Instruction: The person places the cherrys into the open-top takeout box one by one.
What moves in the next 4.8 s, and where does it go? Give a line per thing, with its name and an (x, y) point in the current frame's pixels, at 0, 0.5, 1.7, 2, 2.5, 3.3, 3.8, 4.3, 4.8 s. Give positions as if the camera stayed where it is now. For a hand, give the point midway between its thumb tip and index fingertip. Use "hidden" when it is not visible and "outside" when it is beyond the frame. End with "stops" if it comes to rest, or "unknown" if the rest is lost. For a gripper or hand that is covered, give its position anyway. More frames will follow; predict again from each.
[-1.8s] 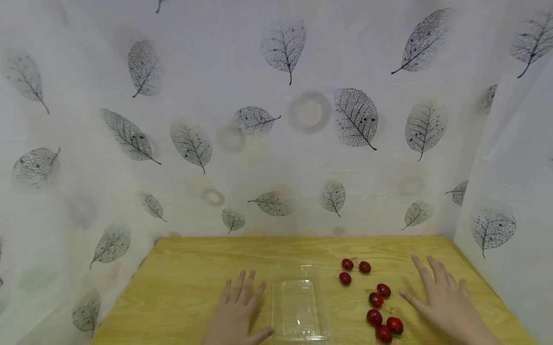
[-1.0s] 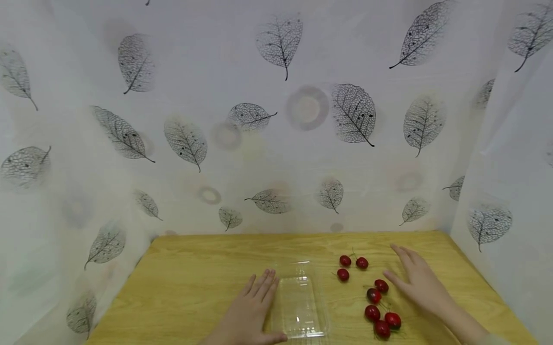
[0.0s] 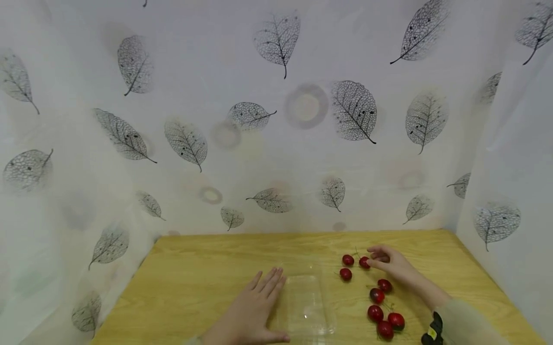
red cherry: (365, 263) (365, 261) (366, 259) (359, 257) (339, 261) (313, 278) (310, 289) (315, 289) (311, 285)
right hand: (368, 258) (364, 263) (365, 260) (359, 258) (338, 263) (312, 279) (309, 290) (309, 291) (326, 265)

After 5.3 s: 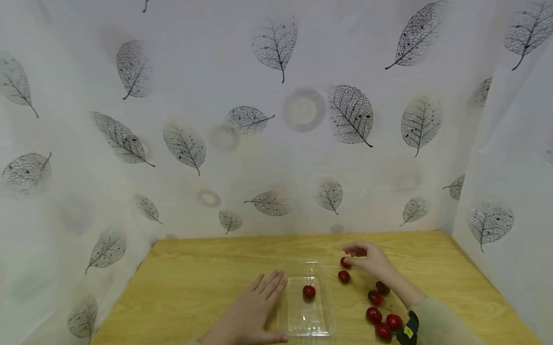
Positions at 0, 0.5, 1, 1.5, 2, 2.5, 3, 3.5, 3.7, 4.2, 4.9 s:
red cherry: (345, 263) (345, 263) (345, 263) (345, 263) (346, 262) (348, 259) (342, 255) (327, 260) (320, 266) (308, 285) (304, 306)
right hand: (343, 256) (349, 256) (351, 262) (346, 268) (344, 267) (346, 262) (340, 260) (324, 264) (319, 269) (306, 289) (302, 310)

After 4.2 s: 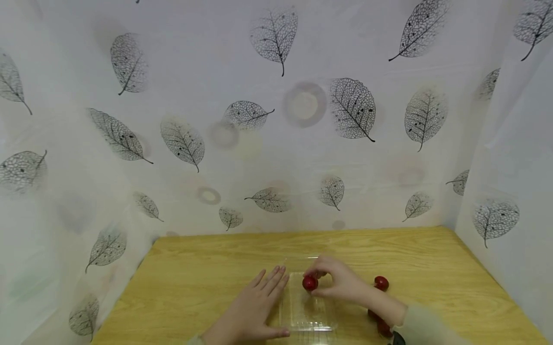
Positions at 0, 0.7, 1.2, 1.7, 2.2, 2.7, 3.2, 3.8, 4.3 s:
red cherry: (309, 283) (304, 304) (303, 308) (318, 313) stops
right hand: (308, 286) (303, 308) (304, 309) (305, 298) (318, 277) (334, 266) (339, 272) stops

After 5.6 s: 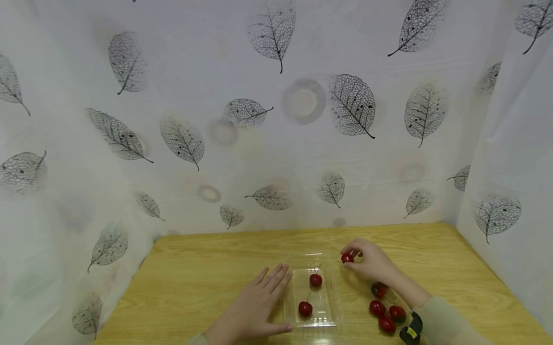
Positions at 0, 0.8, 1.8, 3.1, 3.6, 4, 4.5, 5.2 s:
red cherry: (347, 258) (326, 265) (312, 283) (319, 291) stops
right hand: (342, 261) (322, 267) (311, 284) (323, 272) (351, 262) (371, 265) (386, 276) (384, 281)

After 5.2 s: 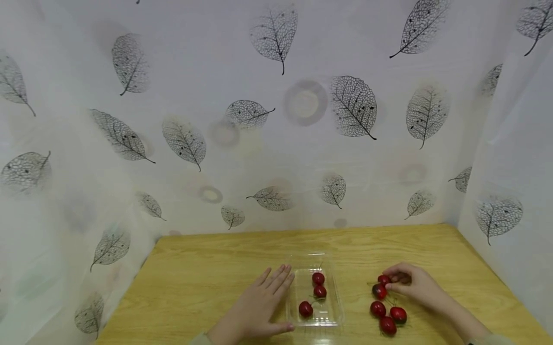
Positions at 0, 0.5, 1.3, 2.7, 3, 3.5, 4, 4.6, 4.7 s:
red cherry: (384, 280) (384, 278) (362, 266) (312, 285) (310, 289) (309, 291) stops
right hand: (385, 282) (384, 281) (361, 266) (312, 287) (310, 291) (309, 293) (310, 287) (343, 266) (349, 265)

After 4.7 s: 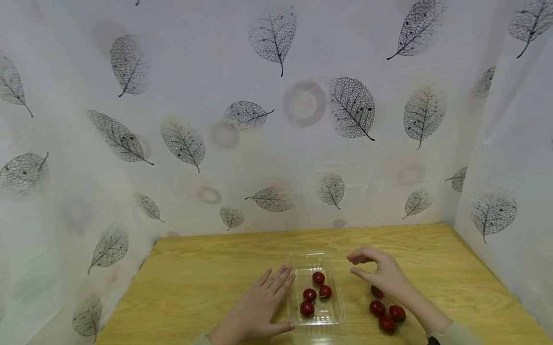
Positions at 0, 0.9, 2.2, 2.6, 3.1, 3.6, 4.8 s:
red cherry with dark patch: (377, 291) (377, 291) (377, 289) (373, 287) (368, 282) (354, 277) (322, 286)
right hand: (348, 265) (378, 283) (375, 290) (371, 288) (364, 283) (350, 277) (318, 286)

